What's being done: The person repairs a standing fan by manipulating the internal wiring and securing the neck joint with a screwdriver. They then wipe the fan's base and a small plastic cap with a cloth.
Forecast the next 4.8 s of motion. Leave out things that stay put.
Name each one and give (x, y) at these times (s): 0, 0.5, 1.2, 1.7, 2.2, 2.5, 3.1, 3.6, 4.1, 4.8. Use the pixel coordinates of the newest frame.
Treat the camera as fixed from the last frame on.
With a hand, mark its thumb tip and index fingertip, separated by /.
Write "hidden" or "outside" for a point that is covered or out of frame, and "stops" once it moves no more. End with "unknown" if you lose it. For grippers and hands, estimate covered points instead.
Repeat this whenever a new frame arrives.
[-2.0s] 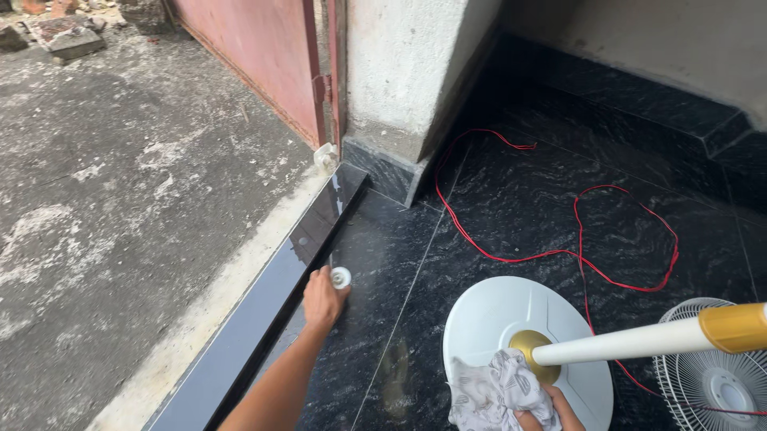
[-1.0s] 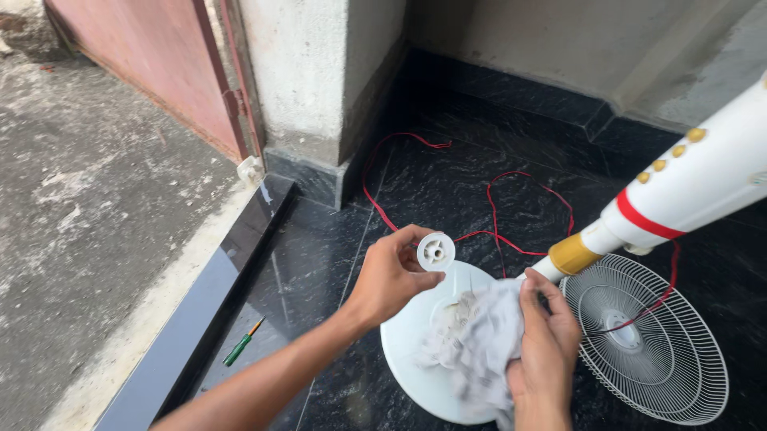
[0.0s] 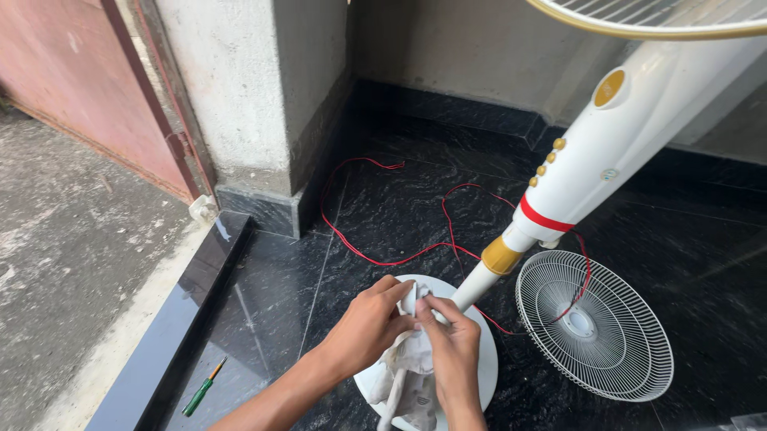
small white plastic cap: (410, 299) (409, 303) (422, 293) (437, 288) (444, 233) (449, 230) (465, 239) (465, 235) (467, 223) (475, 255)
stained white cloth: (409, 357) (408, 350) (418, 345) (429, 347) (439, 317) (454, 325) (464, 327) (455, 330) (466, 311) (467, 340)
left hand: (419, 329)/(418, 290) (422, 326)/(415, 299) (433, 305)/(432, 283) (455, 301)/(450, 268) (468, 246)/(451, 216) (482, 241)/(443, 213) (484, 239)/(470, 243) (479, 230)/(471, 241) (483, 210)/(473, 233) (492, 261)/(478, 245)
right hand: (422, 309)/(417, 304) (422, 302)/(418, 298) (434, 308)/(430, 292) (444, 306)/(445, 281) (462, 259)/(456, 226) (474, 248)/(466, 225) (483, 248)/(478, 230) (480, 251)/(472, 228) (487, 247)/(475, 226) (506, 288)/(478, 260)

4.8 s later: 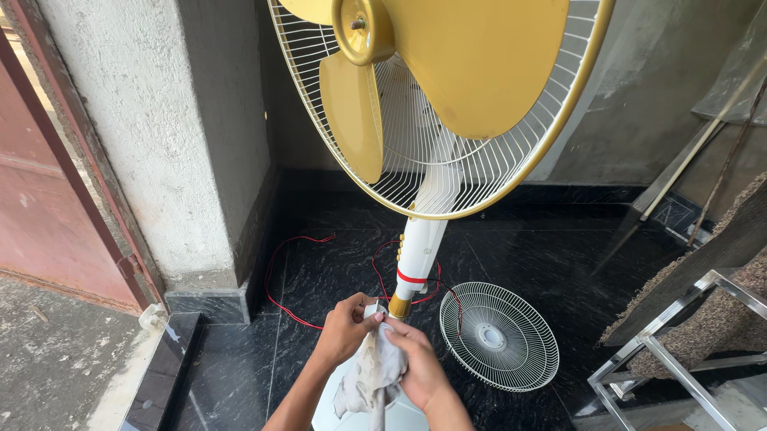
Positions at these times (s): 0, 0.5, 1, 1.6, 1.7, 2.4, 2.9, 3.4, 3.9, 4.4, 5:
small white plastic cap: (373, 312) (372, 307) (371, 300) (376, 297) (371, 292) (362, 290) (354, 287) (359, 293) (372, 293) (382, 299) (358, 305)
stained white cloth: (372, 371) (373, 379) (396, 362) (363, 369) (361, 373) (370, 369) (358, 376) (384, 330) (390, 363) (361, 363) (378, 350)
left hand: (382, 315)/(375, 305) (375, 302)/(372, 326) (361, 287)/(377, 299) (366, 290)/(382, 289) (359, 286)/(377, 283) (347, 279)/(371, 284) (353, 283)/(357, 279) (346, 281)/(360, 280) (352, 281)/(376, 290) (375, 294)/(367, 309) (388, 300)/(381, 311)
right hand: (389, 332)/(374, 316) (389, 348)/(384, 333) (417, 327)/(404, 307) (389, 312)/(385, 295) (390, 314)/(385, 299) (387, 327)/(387, 302) (366, 339)/(366, 310) (397, 319)/(416, 280) (396, 326)/(418, 283) (379, 316)/(380, 291) (405, 296)/(396, 291)

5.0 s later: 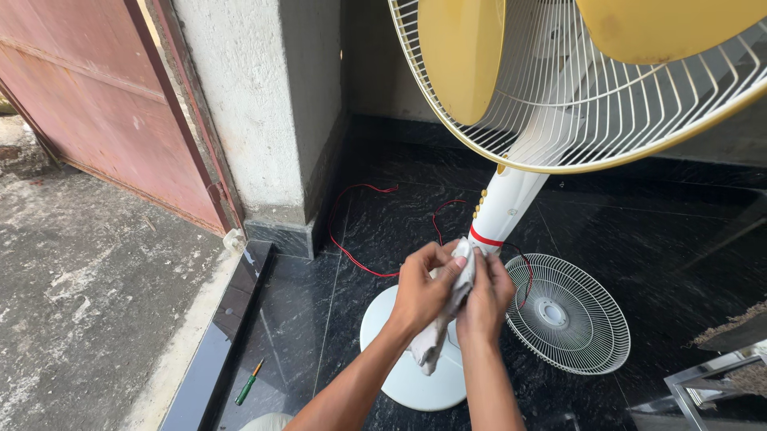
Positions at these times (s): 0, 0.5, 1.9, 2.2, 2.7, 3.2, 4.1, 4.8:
small white plastic cap: (427, 258) (407, 259) (349, 250) (313, 254) (279, 265) (282, 268) hidden hidden
stained white cloth: (442, 306) (401, 315) (372, 314) (360, 328) (357, 174) (355, 339) (313, 289) (332, 298)
left hand: (463, 257)/(453, 268) (386, 235)/(394, 236) (346, 239)/(358, 230) (307, 240)/(320, 232) (283, 240)/(274, 248) (293, 247)/(294, 248) (278, 234)/(277, 234) (277, 238)/(275, 238)
right hand: (478, 257)/(469, 250) (431, 267)/(420, 267) (416, 243)/(405, 245) (365, 265)/(353, 268) (336, 262)/(333, 262) (334, 239)/(330, 237) (385, 237)/(375, 230) (362, 238)/(370, 235)

